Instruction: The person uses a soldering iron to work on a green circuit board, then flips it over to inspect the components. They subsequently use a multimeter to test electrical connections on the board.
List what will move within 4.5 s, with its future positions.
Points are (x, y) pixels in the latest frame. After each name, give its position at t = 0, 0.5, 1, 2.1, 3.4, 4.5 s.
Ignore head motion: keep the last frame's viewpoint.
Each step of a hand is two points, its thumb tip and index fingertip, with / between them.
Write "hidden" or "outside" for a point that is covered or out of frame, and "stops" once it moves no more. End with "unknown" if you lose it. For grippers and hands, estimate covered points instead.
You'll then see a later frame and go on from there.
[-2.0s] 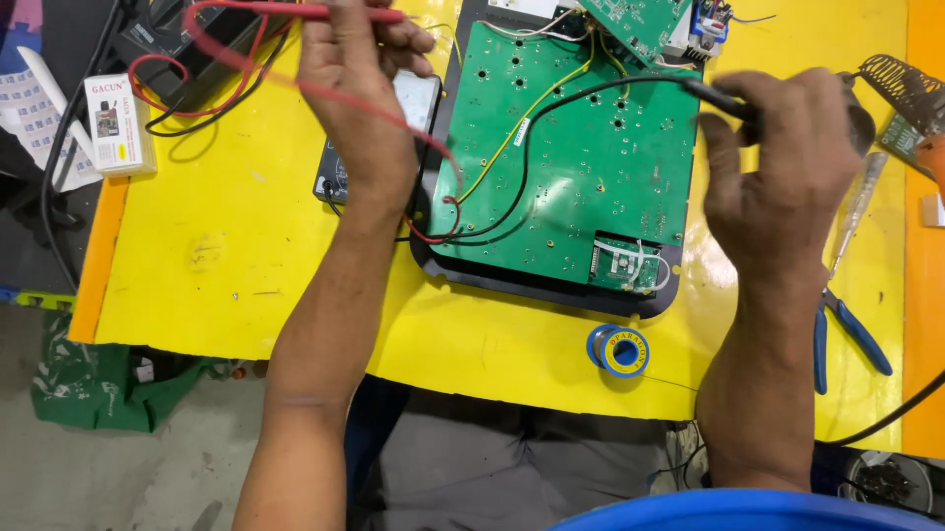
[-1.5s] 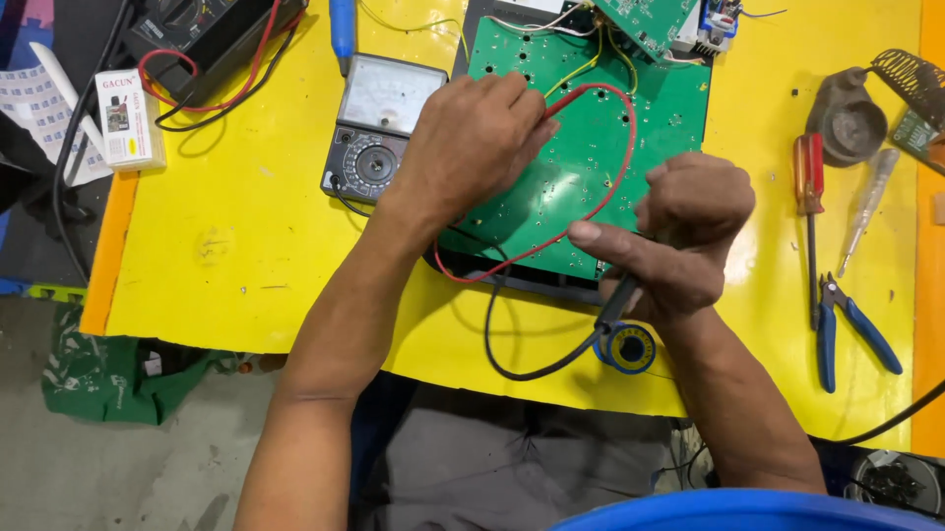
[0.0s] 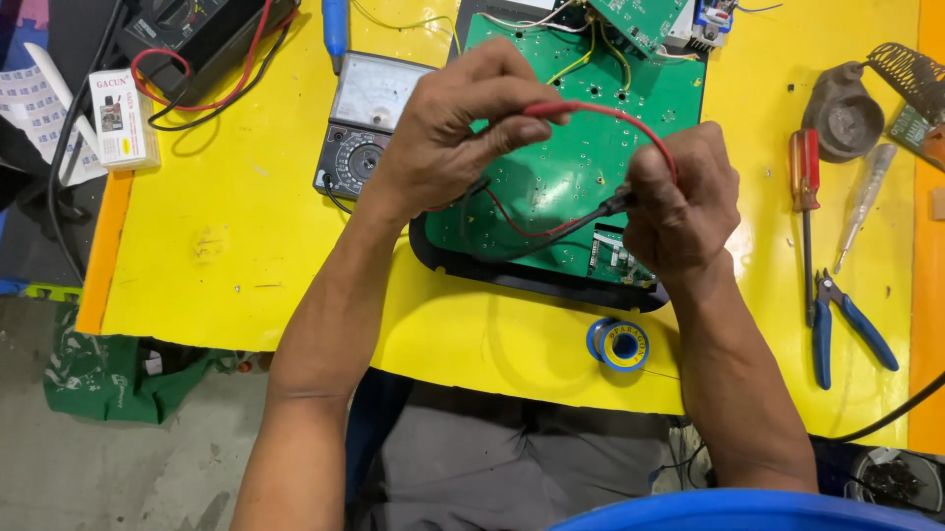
red multimeter test probe: (529, 112) (462, 73) (517, 148) (515, 152) (504, 162) (509, 166)
black multimeter test probe: (632, 195) (702, 151) (623, 183) (611, 184) stops
left hand: (545, 129)/(564, 103) (500, 89)/(507, 82) (538, 175)/(544, 167) (532, 177)/(546, 166) stops
right hand: (638, 177)/(660, 140) (668, 134)/(661, 83) (572, 189)/(567, 184) (570, 193)/(560, 179) stops

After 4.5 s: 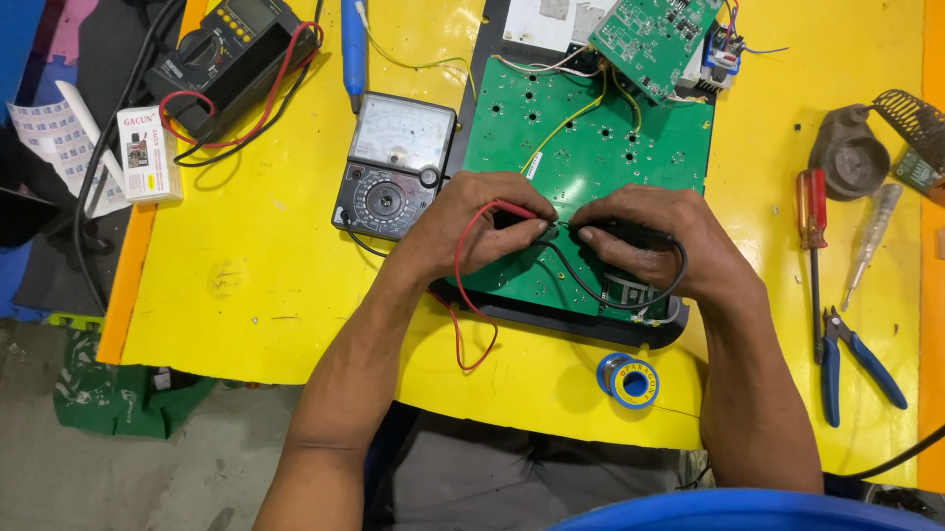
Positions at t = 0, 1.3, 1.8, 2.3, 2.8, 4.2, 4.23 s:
red multimeter test probe: (524, 212) (527, 198) (533, 203) (585, 299) (587, 289) (559, 254) (559, 254)
black multimeter test probe: (626, 230) (634, 203) (637, 202) (706, 301) (707, 291) (676, 298) (676, 297)
left hand: (545, 223)/(558, 217) (553, 207)/(562, 193) (557, 210)/(563, 197) (608, 308)/(617, 304) (615, 288)/(624, 283) (582, 277)/(588, 265) (582, 277)/(588, 265)
right hand: (586, 234)/(574, 220) (593, 199)/(589, 184) (596, 201)/(595, 187) (651, 299)/(656, 294) (653, 284)/(661, 277) (634, 294)/(639, 279) (634, 294)/(639, 280)

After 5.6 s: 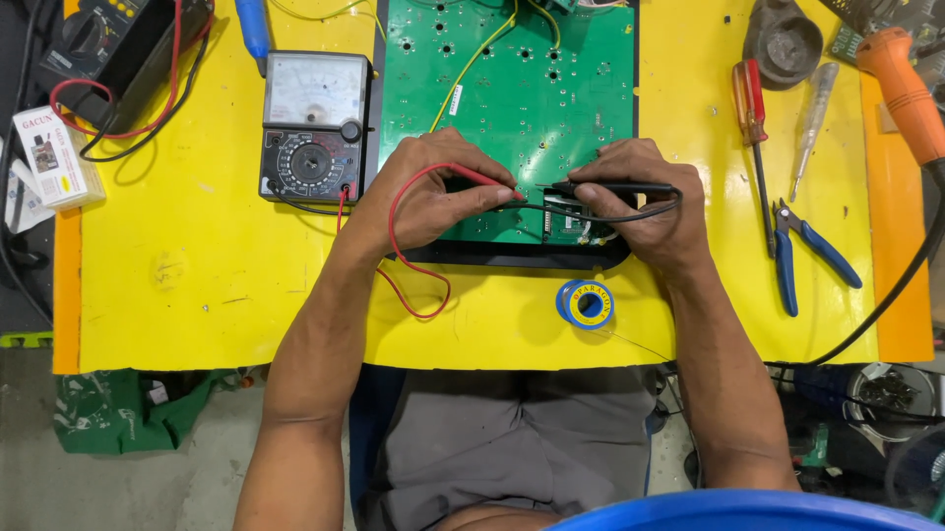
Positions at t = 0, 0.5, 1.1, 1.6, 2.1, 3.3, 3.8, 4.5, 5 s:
red multimeter test probe: (486, 180) (484, 179) (482, 172) (481, 172) (483, 173) (484, 174) (480, 174) (485, 177) (472, 148)
black multimeter test probe: (617, 187) (605, 191) (634, 177) (645, 198) (605, 211) (603, 202) (602, 202) (603, 201) (640, 171)
left hand: (511, 196)/(519, 183) (507, 193)/(518, 180) (505, 187)/(515, 171) (504, 188)/(514, 171) (506, 188)/(516, 170) (509, 187)/(517, 171) (507, 191)/(515, 174) (510, 192)/(517, 179) (497, 161)/(505, 143)
right hand: (576, 189)/(579, 173) (567, 195)/(569, 181) (598, 176)/(601, 151) (593, 195)/(593, 193) (560, 206)/(563, 199) (562, 199)/(567, 194) (562, 198)/(566, 192) (564, 198)/(568, 193) (614, 157)/(622, 134)

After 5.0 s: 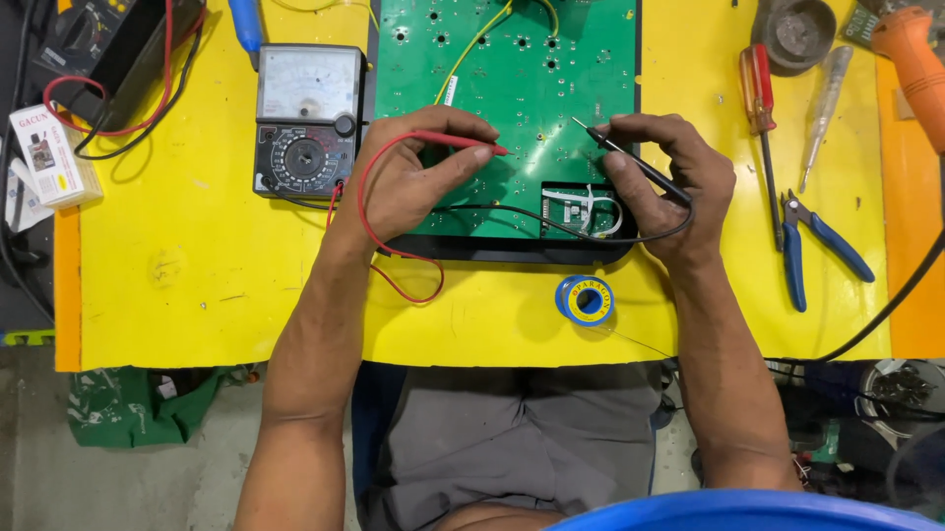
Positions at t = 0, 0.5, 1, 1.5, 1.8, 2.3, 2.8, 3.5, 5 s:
black multimeter test probe: (638, 164) (594, 210) (591, 199) (588, 191) (586, 189) stops
left hand: (489, 155)/(497, 136) (496, 171)/(496, 157) (492, 157)/(495, 144) (496, 156)/(499, 144) (501, 156)/(505, 145) (504, 156)/(505, 147) (502, 155)/(507, 142) stops
right hand: (610, 150)/(618, 125) (559, 199)/(561, 179) (559, 190)/(555, 174) (556, 179)/(554, 163) (554, 179)/(551, 163) (555, 180)/(553, 163) (554, 177)/(550, 162) (556, 177)/(555, 161) (549, 178)/(547, 157)

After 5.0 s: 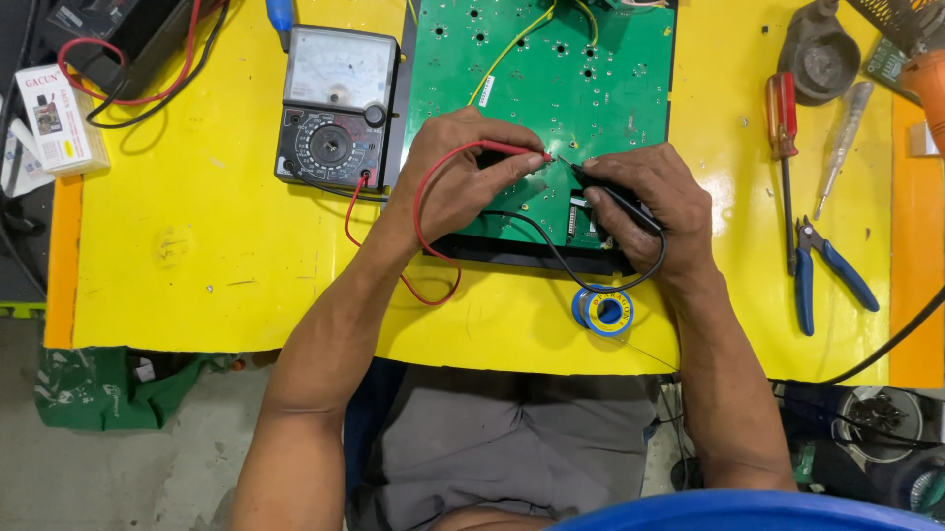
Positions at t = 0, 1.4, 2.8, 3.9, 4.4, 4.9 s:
red multimeter test probe: (514, 150) (520, 149) (518, 149) (519, 149) (520, 127) (525, 131)
black multimeter test probe: (619, 198) (621, 194) (623, 199) (625, 200) (633, 159) (628, 161)
left hand: (540, 158)/(548, 147) (548, 158)/(549, 148) (542, 159)/(550, 145) (542, 154)/(554, 148) (537, 136)/(556, 120) (539, 134)/(559, 120)
right hand: (586, 189)/(586, 168) (593, 189)/(592, 168) (593, 188)/(590, 172) (593, 187)/(591, 172) (606, 148)/(605, 132) (596, 149)/(595, 131)

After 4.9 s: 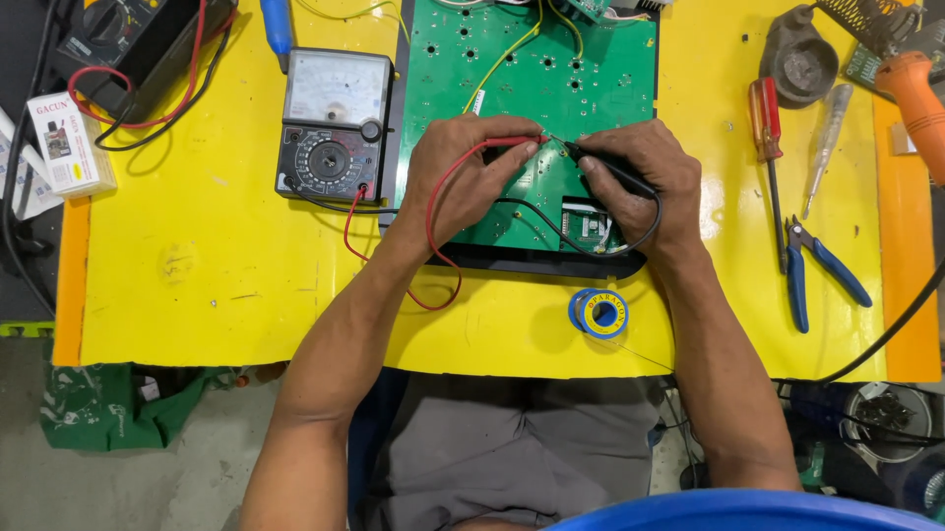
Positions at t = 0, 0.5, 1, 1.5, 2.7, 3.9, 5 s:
red multimeter test probe: (514, 142) (514, 140) (513, 141) (512, 140) (512, 139) (464, 148) (460, 140)
black multimeter test probe: (614, 167) (616, 165) (610, 165) (615, 168) (612, 171) (570, 191) (570, 191)
left hand: (528, 144)/(547, 130) (529, 144)/(546, 129) (529, 143)/(546, 128) (528, 144)/(546, 130) (526, 141)/(543, 130) (483, 159)/(496, 147) (480, 153)/(496, 136)
right hand: (583, 157)/(581, 140) (586, 156)/(585, 140) (581, 157)/(579, 141) (587, 156)/(587, 138) (582, 160)/(579, 143) (532, 183)/(529, 166) (532, 182)/(527, 167)

